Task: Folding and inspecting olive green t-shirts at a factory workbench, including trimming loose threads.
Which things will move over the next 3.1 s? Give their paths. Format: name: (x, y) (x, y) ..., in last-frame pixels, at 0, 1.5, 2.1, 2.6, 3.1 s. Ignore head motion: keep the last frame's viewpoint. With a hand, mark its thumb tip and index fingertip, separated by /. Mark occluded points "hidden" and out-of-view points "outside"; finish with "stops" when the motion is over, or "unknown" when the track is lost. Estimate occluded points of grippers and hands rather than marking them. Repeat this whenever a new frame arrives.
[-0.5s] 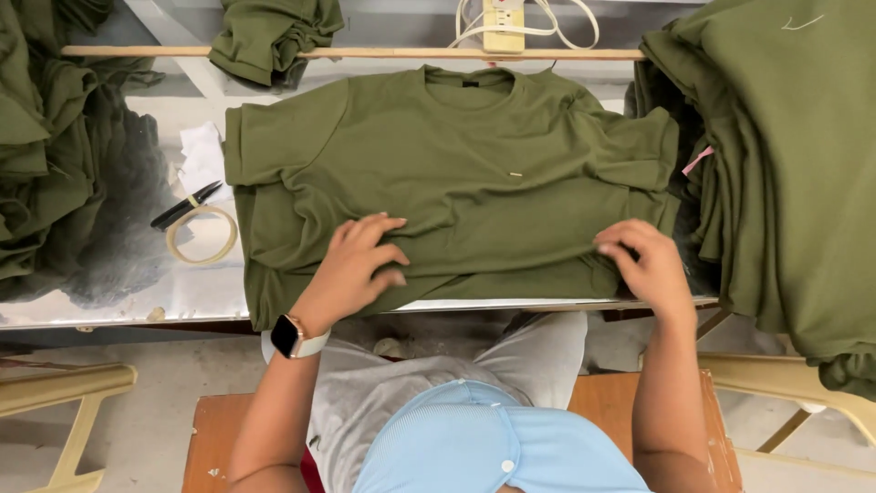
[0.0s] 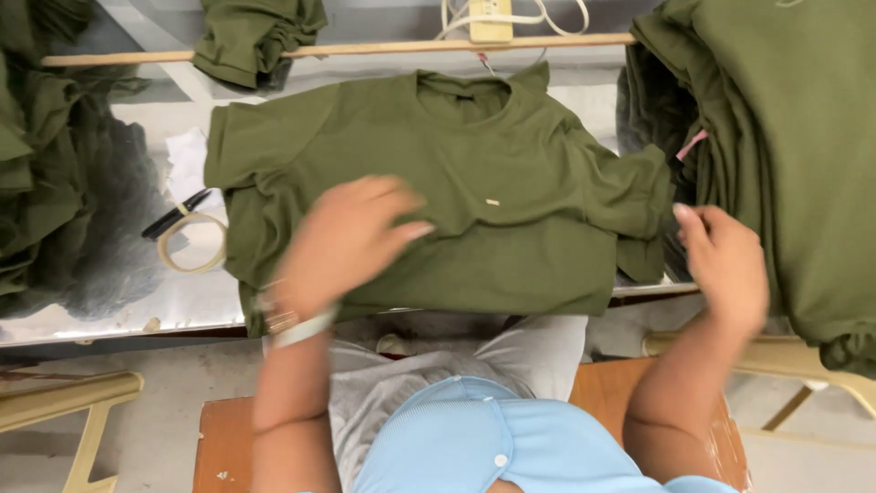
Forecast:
olive green t-shirt: (438, 192) (410, 190) (394, 189) stops
left hand: (432, 237)/(424, 217) (395, 200)/(384, 196) (436, 235)/(438, 250) (465, 265)/(465, 262) (462, 264)/(465, 249)
right hand: (676, 215)/(674, 227) (514, 222)/(503, 189) (462, 252)/(466, 247) (465, 243)/(479, 239) (527, 213)/(521, 219)

